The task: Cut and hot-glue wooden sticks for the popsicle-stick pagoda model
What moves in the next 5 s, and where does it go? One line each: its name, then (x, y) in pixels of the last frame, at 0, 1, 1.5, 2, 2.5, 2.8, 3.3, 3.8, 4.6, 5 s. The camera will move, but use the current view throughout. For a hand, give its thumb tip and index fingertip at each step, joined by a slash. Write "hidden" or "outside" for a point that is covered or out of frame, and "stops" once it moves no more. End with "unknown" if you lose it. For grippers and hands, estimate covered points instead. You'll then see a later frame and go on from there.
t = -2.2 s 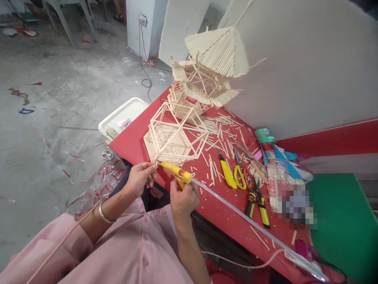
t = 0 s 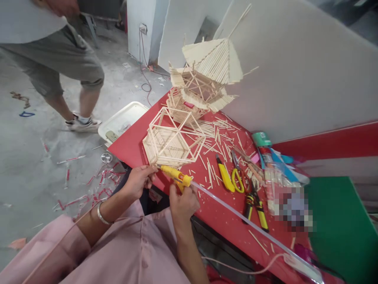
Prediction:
yellow hot glue gun: (177, 175) (177, 176) (176, 176) (176, 176) (176, 176) (176, 176) (176, 175) (176, 175) (185, 182) (195, 190)

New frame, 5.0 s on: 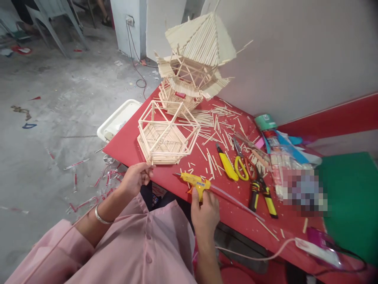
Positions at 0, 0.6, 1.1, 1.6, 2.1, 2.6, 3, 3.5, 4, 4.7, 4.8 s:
left hand: (152, 164)/(155, 168) (152, 163)/(155, 168) (152, 164)/(153, 172) (152, 163)/(151, 173) (151, 163)/(150, 174) (151, 165)/(150, 175) (151, 165)/(150, 174) (151, 163)/(151, 174) stops
right hand: (195, 190)/(197, 193) (188, 187)/(188, 183) (155, 171)/(155, 170) (154, 168)/(152, 165) (154, 168)/(149, 162) (154, 169)/(149, 163) (154, 169)/(149, 163) (154, 168)/(149, 162) (154, 167)/(151, 163) (156, 168)/(154, 168) (156, 168)/(154, 168)

